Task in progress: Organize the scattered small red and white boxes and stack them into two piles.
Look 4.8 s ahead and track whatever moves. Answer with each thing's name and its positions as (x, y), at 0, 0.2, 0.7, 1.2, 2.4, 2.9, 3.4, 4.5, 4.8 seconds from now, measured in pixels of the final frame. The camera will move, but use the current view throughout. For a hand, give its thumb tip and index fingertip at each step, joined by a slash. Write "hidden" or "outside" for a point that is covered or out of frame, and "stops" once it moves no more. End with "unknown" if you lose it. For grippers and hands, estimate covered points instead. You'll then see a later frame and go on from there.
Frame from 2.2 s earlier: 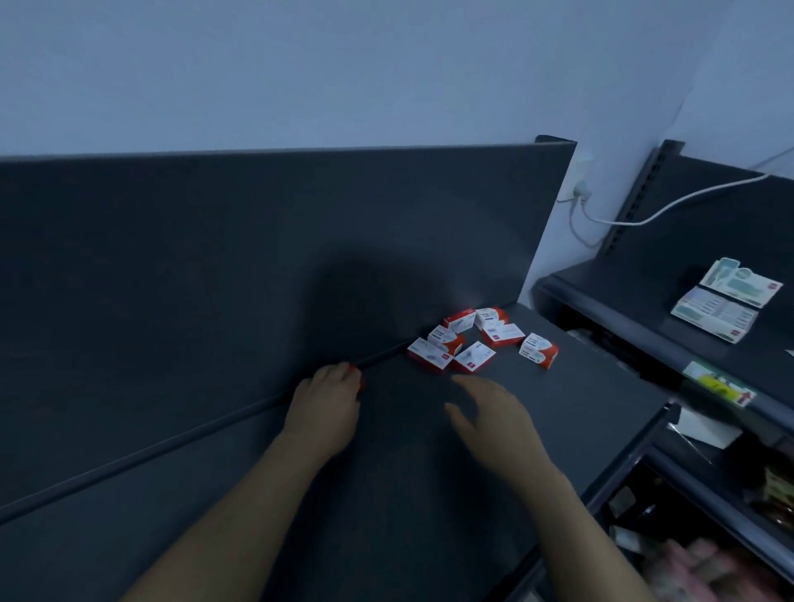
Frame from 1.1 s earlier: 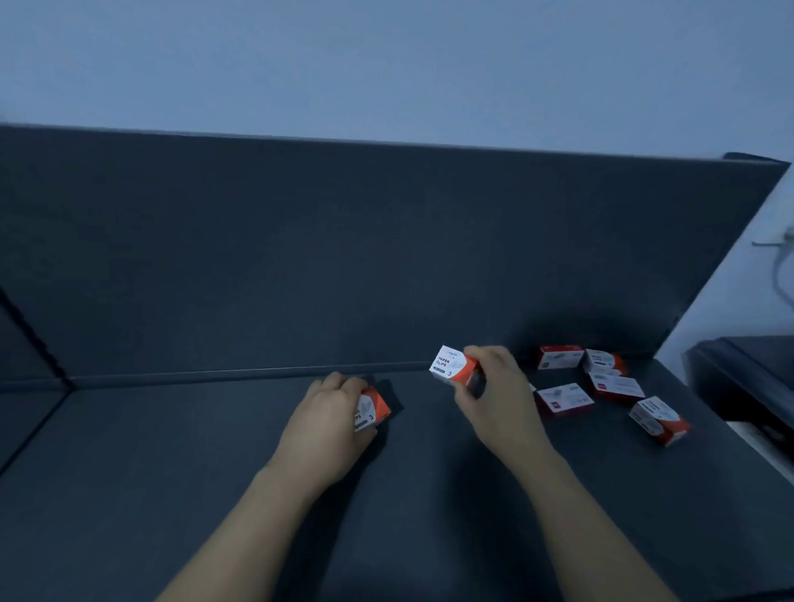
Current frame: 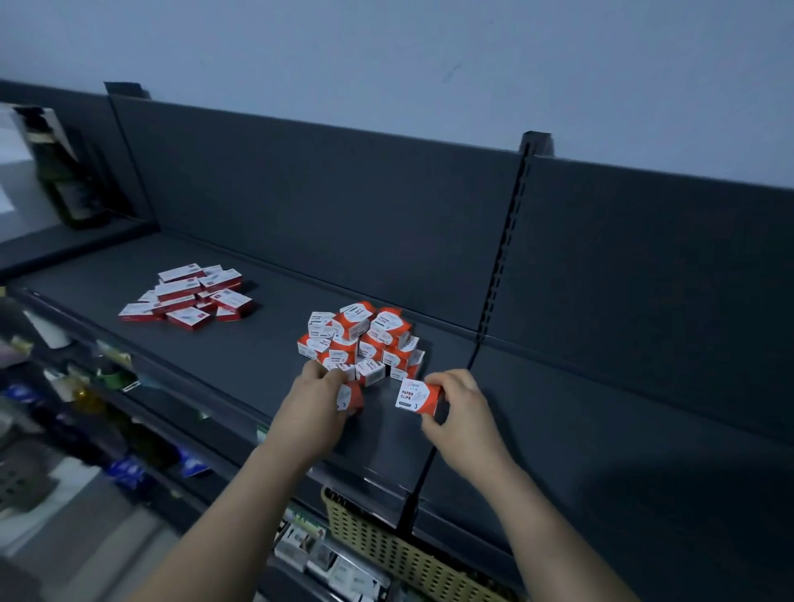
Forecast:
orange and white paper clip box: (349, 396) (345, 390) (346, 375) (339, 376) stops
orange and white paper clip box: (418, 397) (401, 391) (390, 383) hidden hidden hidden hidden (392, 384) (392, 384)
flat red and white staple box: outside outside outside outside outside outside outside (617, 463) (406, 413)
flat red and white staple box: outside outside outside outside outside outside outside (725, 489) (494, 412)
left hand: (355, 401)/(350, 365) (354, 396)/(347, 365) (356, 370)/(345, 356) (442, 368)/(437, 357) outside outside outside (614, 475)/(617, 430) (405, 426)/(409, 379)
right hand: (425, 410)/(421, 379) (406, 402)/(404, 368) (395, 390)/(397, 370) (491, 385)/(499, 359) outside outside outside (699, 503)/(700, 473) (485, 424)/(482, 398)

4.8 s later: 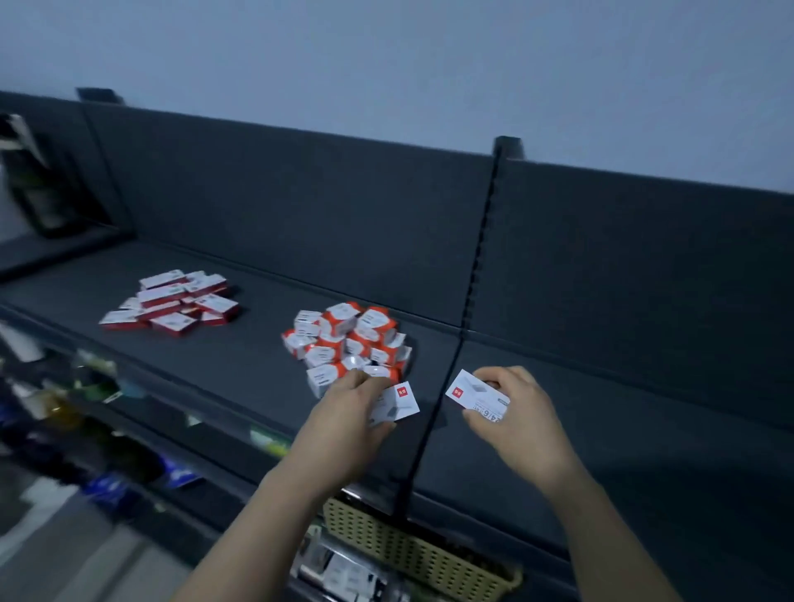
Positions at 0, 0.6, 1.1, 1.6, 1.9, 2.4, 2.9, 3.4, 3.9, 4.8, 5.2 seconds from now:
flat red and white staple box: (396, 402) (137, 333) (151, 297) (151, 282) (140, 276) (131, 281) hidden hidden hidden hidden hidden
flat red and white staple box: (478, 396) (248, 328) (220, 303) (214, 300) (209, 297) stops
left hand: (395, 415)/(397, 371) (152, 342)/(157, 316) (158, 303)/(161, 288) (164, 292)/(166, 281) (166, 285)/(173, 273) (231, 295)/(246, 277) (386, 369)/(404, 348) (609, 470)/(622, 438) outside outside outside
right hand: (470, 409)/(466, 385) (230, 334)/(238, 313) (212, 305)/(214, 290) (198, 297)/(207, 283) (197, 294)/(211, 282) (266, 319)/(281, 303) (433, 422)/(466, 402) (704, 582)/(738, 552) outside outside outside

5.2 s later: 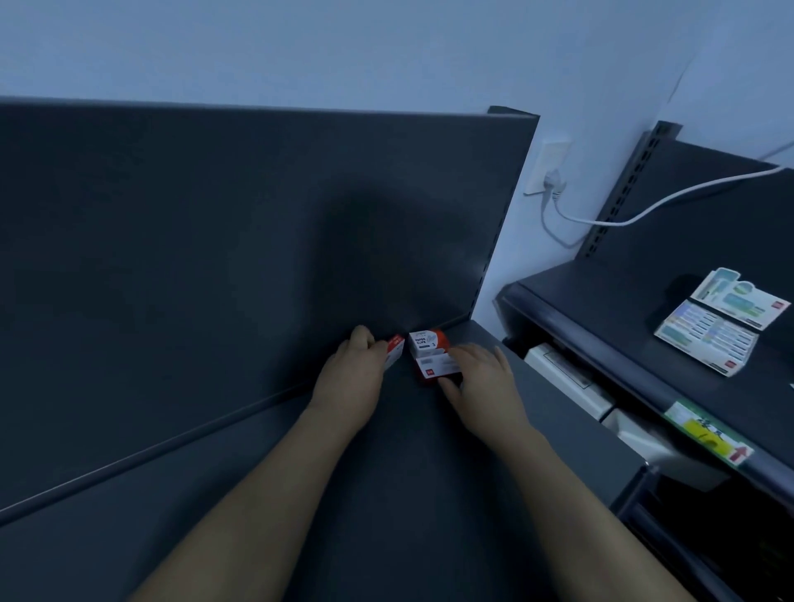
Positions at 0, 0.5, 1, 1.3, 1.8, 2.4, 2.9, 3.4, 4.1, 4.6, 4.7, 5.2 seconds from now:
flat red and white staple box: (393, 351) (347, 387) (148, 502) outside hidden hidden hidden hidden hidden hidden hidden hidden
flat red and white staple box: (438, 365) (411, 380) (260, 432) outside hidden hidden hidden hidden hidden hidden hidden hidden
left hand: (374, 359)/(378, 350) (338, 378)/(329, 379) (139, 514)/(138, 486) outside unknown
right hand: (442, 373)/(443, 349) (413, 387)/(418, 360) (265, 454)/(267, 416) outside unknown

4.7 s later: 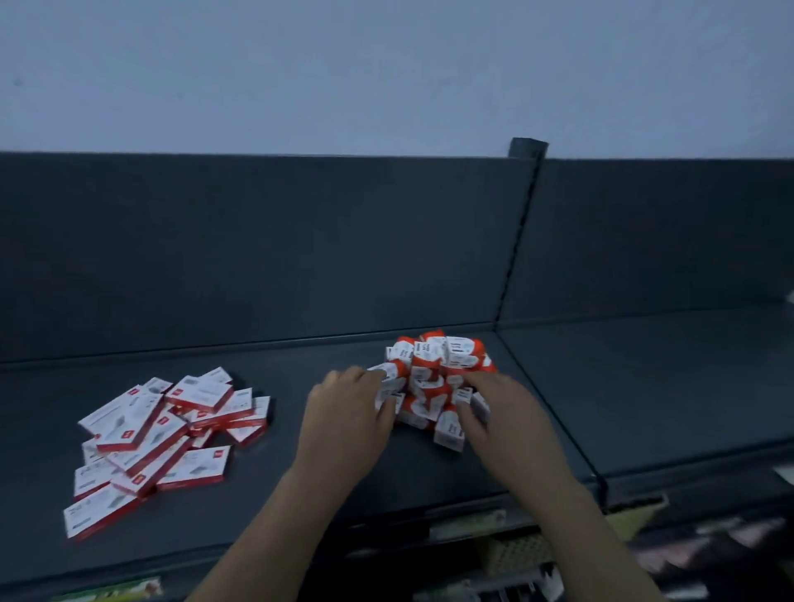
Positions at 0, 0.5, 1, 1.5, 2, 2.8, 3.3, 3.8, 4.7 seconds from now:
orange and white paper clip box: outside outside outside outside outside outside outside (706, 324) (482, 398)
orange and white paper clip box: outside outside outside outside outside outside outside (735, 310) (519, 381)
left hand: (392, 390)/(387, 371) (650, 381)/(632, 353) (756, 360)/(736, 339) (791, 317)/(775, 302) outside/(793, 288) outside outside (714, 332)/(713, 311) (493, 406)/(467, 376)
right hand: (459, 399)/(458, 374) (727, 410)/(722, 383) outside outside outside outside outside (759, 314)/(750, 286) (552, 380)/(527, 354)

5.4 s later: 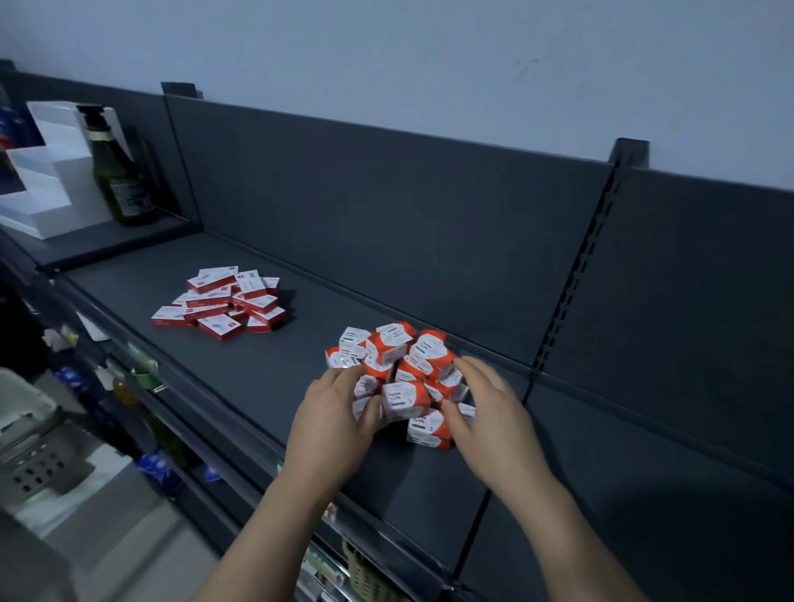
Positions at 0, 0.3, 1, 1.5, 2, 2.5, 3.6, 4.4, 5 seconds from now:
flat red and white staple box: (257, 302) (257, 302) (257, 302) (248, 296) (257, 279) (227, 268) stops
flat red and white staple box: (213, 278) (213, 278) (213, 278) (224, 269) (246, 256) stops
flat red and white staple box: (251, 283) (251, 283) (251, 283) (248, 278) (253, 267) (242, 262) (240, 286) (236, 306) (254, 314)
orange and white paper clip box: (462, 413) (474, 425) (474, 425) hidden hidden hidden hidden hidden hidden
flat red and white staple box: hidden hidden hidden hidden hidden (223, 270) (212, 296) (213, 297) (209, 283)
pile of red and white staple boxes: (223, 303) (223, 303) (223, 303) (222, 289) (237, 271) (224, 260) stops
left hand: (377, 389)/(369, 360) (275, 359)/(268, 332) (197, 326)/(174, 268) (236, 320)/(218, 263) (244, 301)/(241, 251) (233, 275)/(242, 246) (206, 293)/(212, 290) (209, 302)/(213, 288) (212, 283)/(214, 267)
right hand: (443, 394)/(451, 352) (337, 360)/(347, 321) (231, 325)/(251, 287) (241, 318)/(257, 275) (253, 280)/(262, 268) (253, 265)/(249, 259) (247, 284)/(241, 294) (244, 297)/(245, 290) (263, 300)/(260, 295)

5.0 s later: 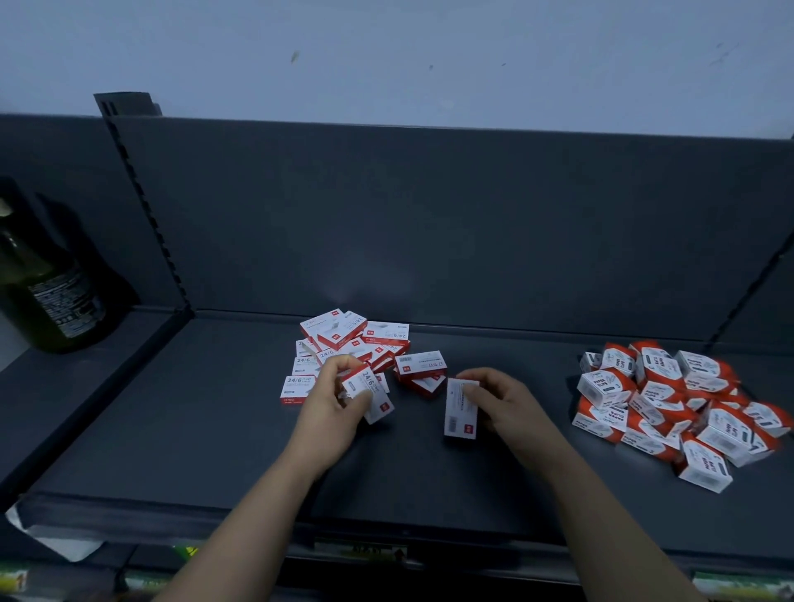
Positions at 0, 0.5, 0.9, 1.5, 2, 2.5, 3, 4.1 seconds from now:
flat red and white staple box: (421, 364) (421, 364) (421, 364) (421, 364) (421, 364) (419, 365) (416, 401) (370, 426)
flat red and white staple box: (462, 408) (422, 402) (424, 413) (415, 434) (401, 420) (362, 417) (358, 412) (359, 405)
left hand: (368, 392)/(365, 368) (359, 408)/(358, 395) (354, 404)/(359, 387) (353, 407)/(359, 391) (345, 401)/(360, 390) (365, 417)/(358, 390) (360, 414)/(353, 383) (335, 413)/(345, 383)
right hand: (464, 386)/(453, 381) (441, 404)/(428, 387) (446, 425)/(436, 413) (422, 447)/(399, 422) (405, 417)/(400, 404) (429, 376)/(427, 340) (436, 389)/(427, 401) (390, 432)/(397, 416)

